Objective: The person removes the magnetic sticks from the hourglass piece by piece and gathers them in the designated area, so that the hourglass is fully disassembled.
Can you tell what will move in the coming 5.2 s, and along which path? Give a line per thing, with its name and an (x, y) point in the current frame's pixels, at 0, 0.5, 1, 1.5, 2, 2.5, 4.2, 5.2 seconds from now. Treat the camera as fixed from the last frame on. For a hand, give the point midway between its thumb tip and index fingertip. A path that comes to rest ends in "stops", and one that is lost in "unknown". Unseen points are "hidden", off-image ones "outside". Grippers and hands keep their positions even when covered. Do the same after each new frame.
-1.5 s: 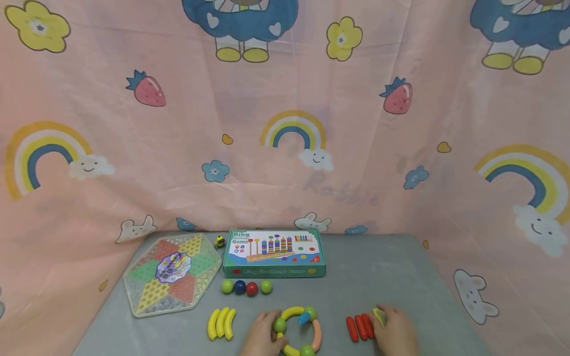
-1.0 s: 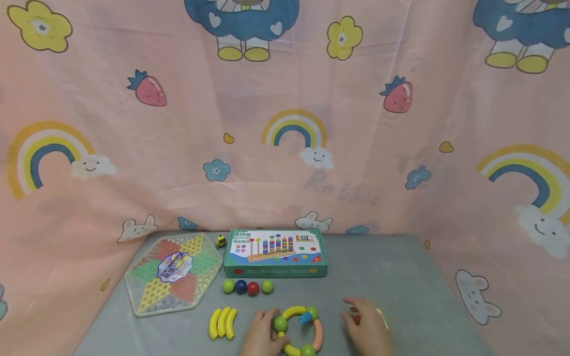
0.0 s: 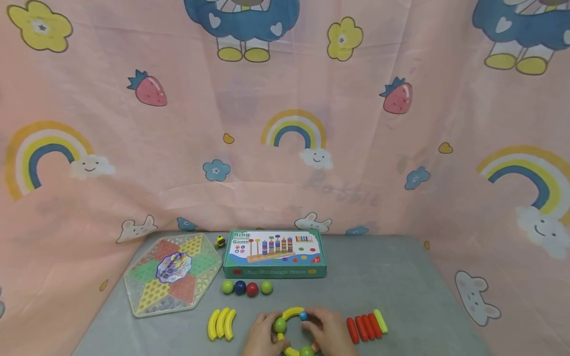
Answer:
blue magnetic stick: (305, 316) (326, 308) (369, 306) (384, 312) (385, 315) (388, 320) stops
yellow curved magnetic stick: (287, 348) (283, 345) (282, 342) (282, 342) (283, 341) (283, 340) (272, 337) (236, 323)
yellow curved magnetic stick: (291, 311) (297, 312) (300, 313) stops
left hand: (295, 327) (292, 320) (293, 323) (299, 338) (300, 340) (300, 339) (288, 334) (254, 321)
right hand: (309, 316) (330, 306) (371, 303) (391, 312) (394, 313) (340, 315) (324, 320) (324, 320)

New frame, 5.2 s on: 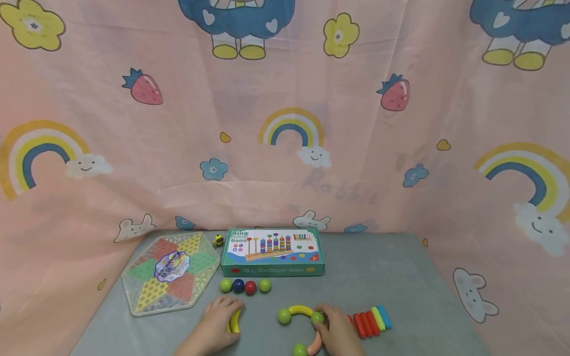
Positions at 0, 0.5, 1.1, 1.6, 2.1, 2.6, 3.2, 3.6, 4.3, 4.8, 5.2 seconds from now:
yellow curved magnetic stick: (301, 310) (302, 310) (301, 310) (301, 311) (301, 311) (301, 310) (301, 311) (301, 311) (288, 319) (285, 327) (273, 319)
green magnetic ball: (284, 316) (284, 317) (284, 316) (284, 317) (284, 295) (280, 284) stops
left hand: (252, 319) (251, 321) (291, 311) (299, 317) (296, 292) (293, 281) (294, 282) (305, 306) (295, 323) (301, 331) (291, 322)

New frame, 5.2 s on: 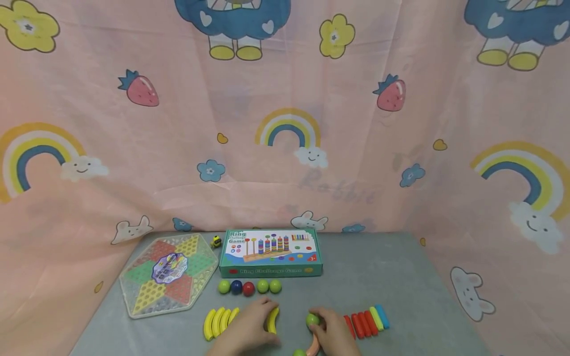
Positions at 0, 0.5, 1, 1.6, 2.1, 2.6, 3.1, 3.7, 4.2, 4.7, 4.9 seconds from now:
yellow curved magnetic stick: (272, 319) (247, 316) (241, 318) stops
pink curved magnetic stick: (314, 346) (314, 346) (316, 339) (309, 336) (307, 336) (306, 336) (306, 338) (306, 335) (306, 336) (305, 336) (303, 331)
green magnetic ball: (313, 320) (310, 321) (310, 321) (293, 327) (290, 331) (289, 334) (289, 334) (286, 294) (287, 284) stops
green magnetic ball: (299, 353) (302, 354) (303, 355) (315, 351) stops
left hand: (289, 322) (266, 318) (258, 320) (296, 323) (302, 334) (302, 335) (301, 335) (298, 293) (299, 283) (300, 284) (303, 292)
right hand: (317, 319) (316, 318) (324, 348) (315, 336) (312, 339) (312, 337) (313, 337) (311, 333) (311, 333) (311, 334) (310, 329)

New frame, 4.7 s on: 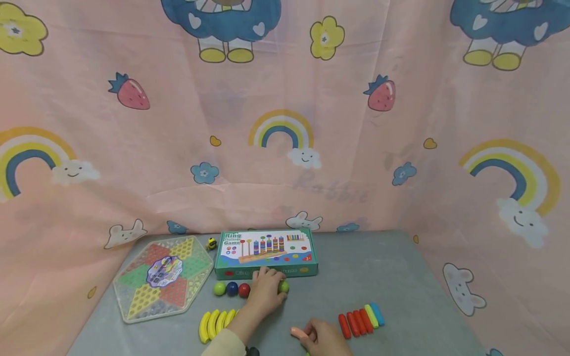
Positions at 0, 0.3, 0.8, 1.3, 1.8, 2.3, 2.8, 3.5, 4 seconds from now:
pink curved magnetic stick: (301, 335) (299, 331) (299, 335) (285, 328) (283, 337) (288, 324) (292, 338) (291, 342) (274, 327)
green magnetic ball: (309, 352) (309, 350) (311, 346) (313, 342) stops
left hand: (295, 284) (298, 292) (302, 332) (291, 335) (299, 339) (296, 330) (306, 342) (310, 342) (294, 329)

